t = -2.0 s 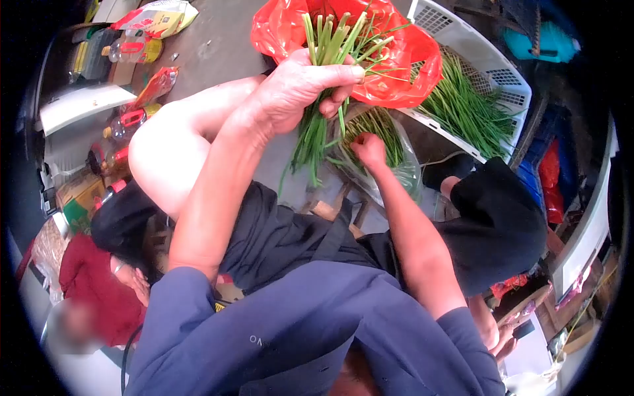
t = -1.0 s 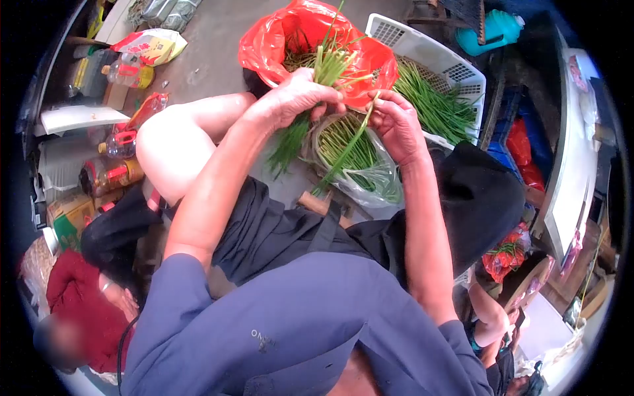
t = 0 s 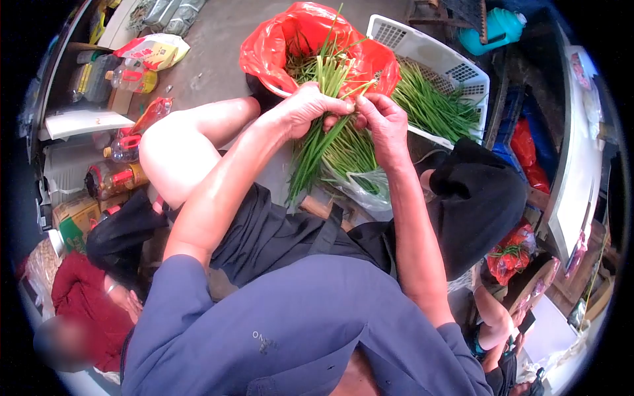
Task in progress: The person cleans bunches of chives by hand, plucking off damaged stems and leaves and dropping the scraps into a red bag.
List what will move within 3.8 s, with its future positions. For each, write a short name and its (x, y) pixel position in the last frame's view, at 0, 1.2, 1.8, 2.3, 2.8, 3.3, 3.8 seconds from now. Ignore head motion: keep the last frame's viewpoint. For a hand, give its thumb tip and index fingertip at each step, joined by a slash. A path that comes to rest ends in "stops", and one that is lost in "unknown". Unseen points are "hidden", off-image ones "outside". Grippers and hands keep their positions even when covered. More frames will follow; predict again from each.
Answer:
bunch of green chives: (323, 117) (319, 115) (318, 115) (318, 117) (318, 114) (316, 116) (298, 93)
single chive stalk: (328, 137) (324, 135) (325, 136) (318, 142) (317, 141) (319, 143) (291, 126)
left hand: (352, 107)/(351, 102) (349, 109)/(347, 104) (346, 96)/(347, 96) (348, 107)/(350, 109) (348, 101)/(349, 102) (345, 100)/(348, 103) (311, 60)/(320, 66)
right hand: (361, 98)/(356, 100) (382, 92)/(375, 95) (353, 79)/(349, 89) (360, 89)/(352, 104) (365, 87)/(354, 92) (358, 93)/(351, 100) (351, 68)/(350, 67)

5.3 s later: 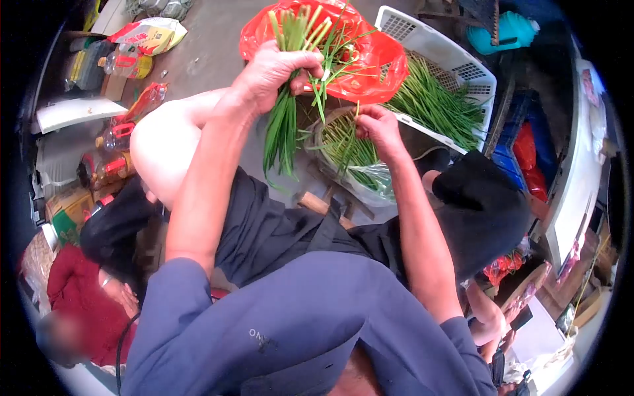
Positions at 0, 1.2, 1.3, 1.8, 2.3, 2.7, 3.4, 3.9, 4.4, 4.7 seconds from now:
bunch of green chives: (288, 84) (315, 110) (311, 108) (303, 103) (311, 99) (313, 99) (313, 98) (314, 98) (312, 93) (313, 99)
single chive stalk: (353, 141) (328, 124) (325, 122) (320, 109) (323, 109) stops
left hand: (320, 56)/(320, 58) (348, 104)/(346, 100) (344, 105)/(341, 102) (334, 81)/(334, 79) (341, 86)/(340, 84) (343, 90)/(342, 85) (345, 92)/(344, 87) (348, 93)/(347, 89) (337, 91)/(340, 85) (341, 90)/(342, 88)
right hand: (357, 117)/(354, 114) (370, 95)/(367, 95) (378, 84)/(376, 87) (357, 54)/(352, 58) (348, 77)/(346, 82) (349, 79)/(348, 85) (352, 80)/(349, 85) (352, 81)/(348, 86) (356, 81)/(354, 85) (371, 75)/(365, 74)

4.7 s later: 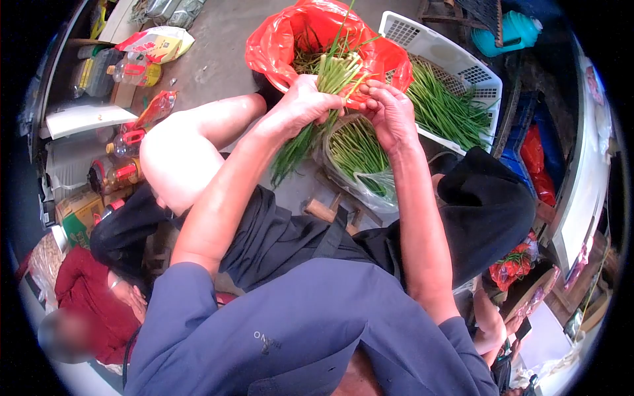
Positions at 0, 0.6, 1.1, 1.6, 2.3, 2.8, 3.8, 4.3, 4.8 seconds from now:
bunch of green chives: (317, 109) (322, 111) (322, 114) (320, 118) (306, 89) (293, 84) (330, 129) (329, 123) (330, 123)
single chive stalk: (331, 119) (331, 127) (327, 138) (317, 143) hidden hidden hidden hidden hidden
left hand: (344, 100)/(345, 98) (350, 99)/(352, 99) (348, 97)/(352, 100) (352, 105)/(355, 107) (326, 55)/(332, 62) (319, 52)/(320, 59) (366, 121)/(368, 118) (360, 112)/(363, 111) (364, 117)/(364, 113)
right hand: (374, 83)/(368, 83) (356, 84)/(349, 91) (360, 86)/(351, 91) (364, 82)/(354, 93) (346, 149)/(348, 146) (341, 146)/(342, 145) (389, 99)/(386, 97) (393, 93)/(380, 100) (383, 93)/(375, 105)

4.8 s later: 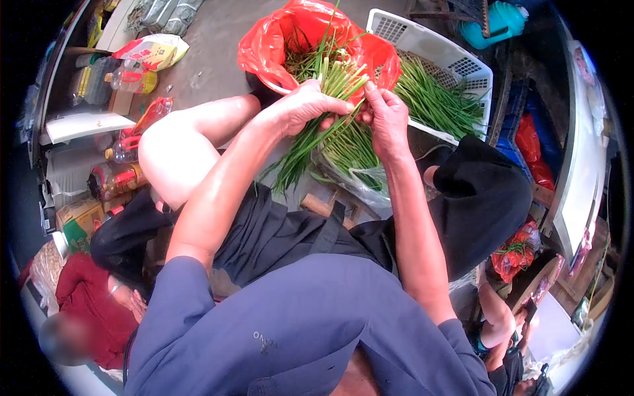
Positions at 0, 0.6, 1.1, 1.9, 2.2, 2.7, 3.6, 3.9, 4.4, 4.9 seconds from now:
bunch of green chives: (319, 115) (316, 112) (307, 109) (297, 100) (303, 104) (304, 104) (289, 92) (286, 85) (281, 75) (282, 79)
single chive stalk: (325, 133) (321, 130) (313, 126) (309, 120) (311, 123) (308, 128) hidden hidden hidden hidden
left hand: (352, 107)/(352, 104) (345, 97)/(344, 96) (337, 98)/(335, 95) (321, 74)/(324, 73) (328, 80)/(333, 78) (330, 80)/(335, 80) (304, 60)/(314, 63) (304, 51)/(310, 55) (305, 46)/(300, 58) (309, 49)/(304, 59)
right hand: (370, 84)/(363, 96) (352, 94)/(346, 97) (356, 83)/(352, 87) (336, 59)/(329, 67) (337, 68)/(329, 72) (343, 71)/(331, 76) (349, 69)/(351, 81) (354, 129)/(356, 137) (339, 146)/(341, 141) (342, 140)/(345, 137)

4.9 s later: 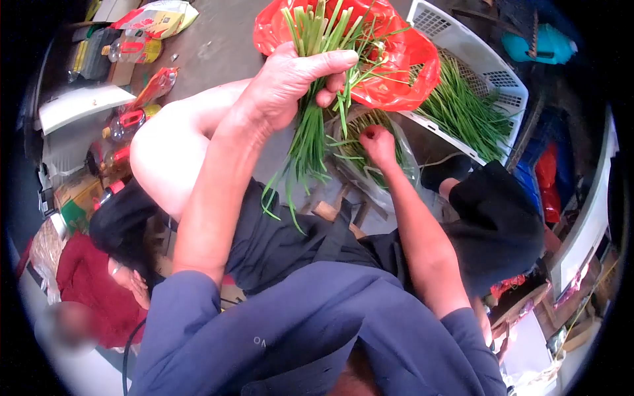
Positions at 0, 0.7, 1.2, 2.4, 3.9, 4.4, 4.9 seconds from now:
bunch of green chives: (312, 89) (343, 128) (356, 139) (335, 121) (326, 112) (328, 114) (323, 114)
single chive stalk: (351, 141) (385, 158) (381, 155) (345, 139) (341, 128) (339, 132) (330, 132)
left hand: (354, 55)/(344, 66) (388, 126)/(389, 118) (395, 134)/(399, 123) (372, 119)/(371, 109) (358, 84)/(365, 80) (363, 88)/(365, 85) (357, 91)/(359, 89)
right hand: (362, 136)/(365, 133) (420, 114)/(416, 104) (418, 109)/(414, 99) (382, 111)/(379, 118) (375, 69)/(364, 74) (375, 73)/(367, 80) (401, 66)/(394, 70)

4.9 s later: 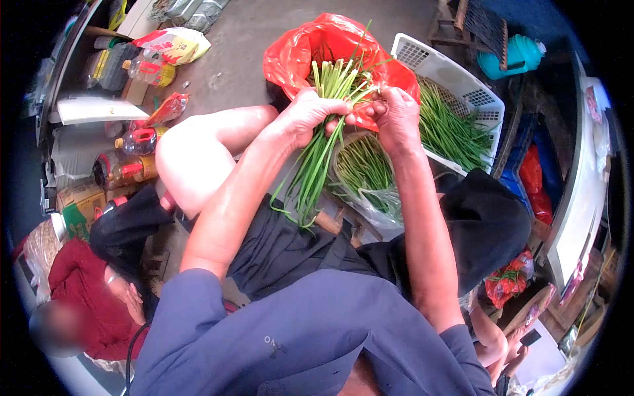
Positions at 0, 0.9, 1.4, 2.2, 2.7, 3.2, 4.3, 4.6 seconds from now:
bunch of green chives: (323, 127) (319, 113) (310, 103) (320, 106) (337, 132) (344, 136) (341, 133) (339, 134)
single chive stalk: hidden hidden hidden (363, 168) (367, 167) (362, 163) (345, 165) (340, 163)
left hand: (349, 107)/(351, 106) (336, 87)/(343, 91) (333, 74)/(334, 78) (348, 82)/(346, 88) (369, 129)/(368, 125) (379, 139)/(378, 129) (370, 130)/(368, 124) (366, 130)/(366, 124)
right hand: (383, 86)/(378, 90) (397, 103)/(391, 117) (358, 166)/(359, 164) (364, 149)/(363, 147) (384, 132)/(384, 129) (392, 119)/(392, 122) (378, 120)/(374, 119) (382, 120)/(379, 122)

